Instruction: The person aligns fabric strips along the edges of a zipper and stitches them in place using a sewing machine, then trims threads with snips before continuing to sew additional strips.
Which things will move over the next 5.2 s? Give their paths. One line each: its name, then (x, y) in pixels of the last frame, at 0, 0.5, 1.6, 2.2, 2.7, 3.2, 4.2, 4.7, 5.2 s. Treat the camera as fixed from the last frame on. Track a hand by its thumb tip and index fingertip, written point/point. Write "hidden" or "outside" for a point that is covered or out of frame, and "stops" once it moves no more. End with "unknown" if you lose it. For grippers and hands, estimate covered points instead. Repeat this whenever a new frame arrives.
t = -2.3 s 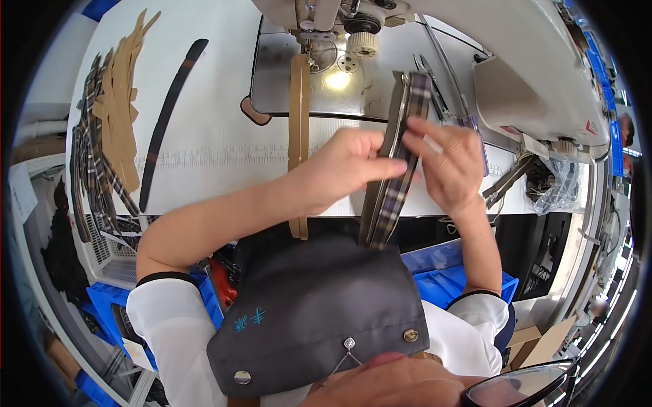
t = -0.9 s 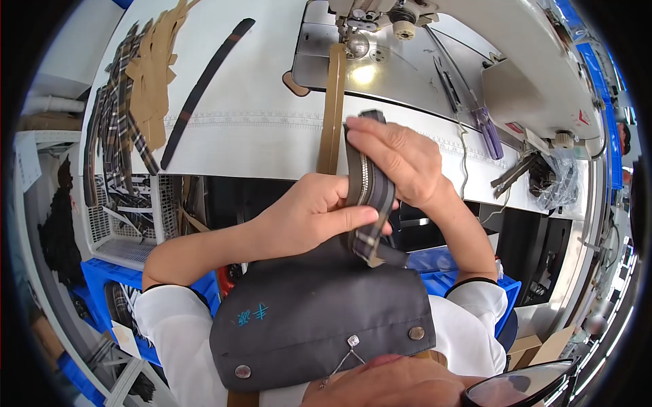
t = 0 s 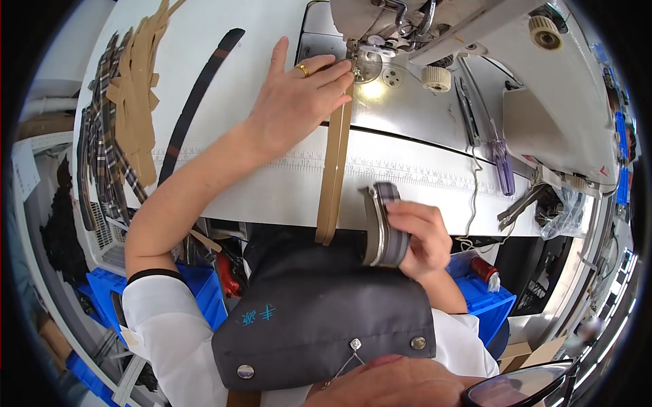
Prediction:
zipper with plaid fabric strip: (385, 222) (362, 155) (358, 153) (357, 154) (356, 156) (347, 160) stops
dark fabric strip with brown stripes: (189, 103) (189, 103) (189, 103) (189, 103) (189, 103) (189, 103) (231, 173) (256, 210) (315, 165)
left hand: (340, 100)/(350, 75) (327, 99)/(338, 86) (330, 89)/(349, 74) (330, 89)/(346, 77) (327, 91)/(348, 78) (335, 96)/(347, 76) (233, 51)/(233, 45) (236, 221)/(257, 196) (324, 101)/(350, 76)
right hand: (381, 228)/(389, 212) (380, 105)/(372, 86) (386, 106)/(365, 92) (384, 107)/(365, 92) (385, 112)/(365, 93) (355, 121)/(353, 90) stops

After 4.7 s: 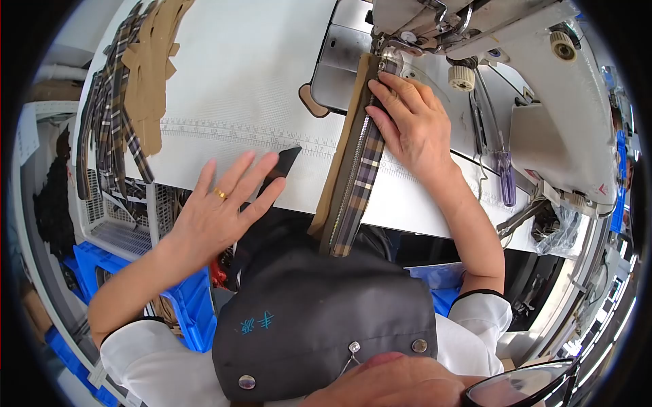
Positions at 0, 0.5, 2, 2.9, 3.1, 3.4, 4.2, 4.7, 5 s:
dark fabric strip with brown stripes: (260, 193) (331, 148) (331, 141) (341, 145) (342, 144) stops
tan fabric strip: (342, 148) (342, 148) (342, 148) (346, 171) (347, 171) (347, 171) (346, 176) hidden hidden
left hand: (240, 201)/(267, 176) (347, 90)/(375, 69) (353, 78)/(368, 68) (348, 82)/(370, 73) (349, 81)/(370, 72) (351, 80)/(371, 71) (348, 81)/(370, 70) (340, 87)/(377, 74) (339, 93)/(374, 74)
right hand: (373, 109)/(378, 85) (373, 110)/(376, 84) (374, 112)/(380, 86) (372, 113)/(381, 82) (374, 115)/(381, 86) (373, 114)/(381, 83) (373, 114)/(381, 85) (414, 72)/(419, 65) (411, 60)/(415, 72)

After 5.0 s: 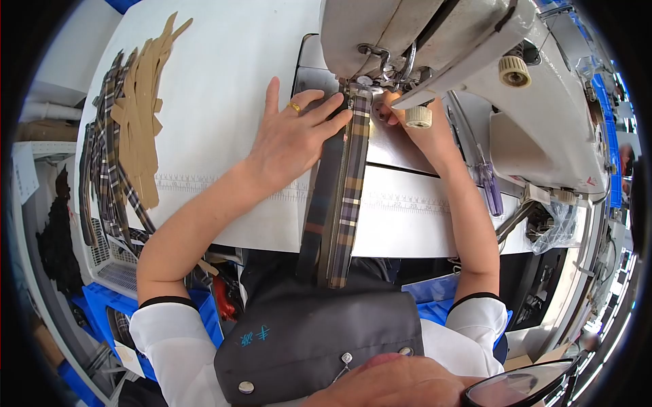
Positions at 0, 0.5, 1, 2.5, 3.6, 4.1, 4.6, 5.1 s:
left hand: (314, 135)/(344, 114) (315, 133)/(344, 112) (315, 127)/(347, 113) (323, 124)/(347, 107) (329, 132)/(355, 113) (322, 128)/(347, 111) (315, 129)/(347, 112) (320, 132)/(347, 111)
right hand: (378, 92)/(385, 103) (378, 99)/(379, 91) (378, 102)/(381, 95) (381, 99)/(381, 89) (446, 87)/(447, 93) (436, 88)/(442, 89) (428, 87)/(438, 90) (357, 124)/(362, 102)

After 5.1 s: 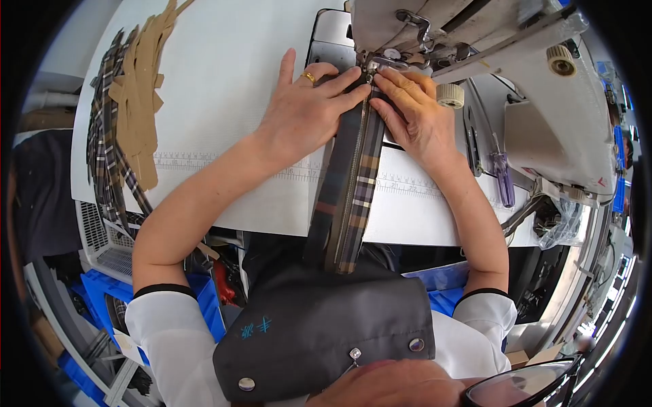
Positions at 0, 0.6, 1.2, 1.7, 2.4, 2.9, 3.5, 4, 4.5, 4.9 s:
right hand: (375, 102)/(381, 80) (374, 102)/(382, 76) (391, 103)/(378, 75) (383, 149)/(386, 141) (397, 102)/(388, 75) (384, 109)/(388, 81) (381, 107)/(380, 83) (382, 103)/(382, 79) (383, 99)/(381, 75) (391, 97)/(384, 72)

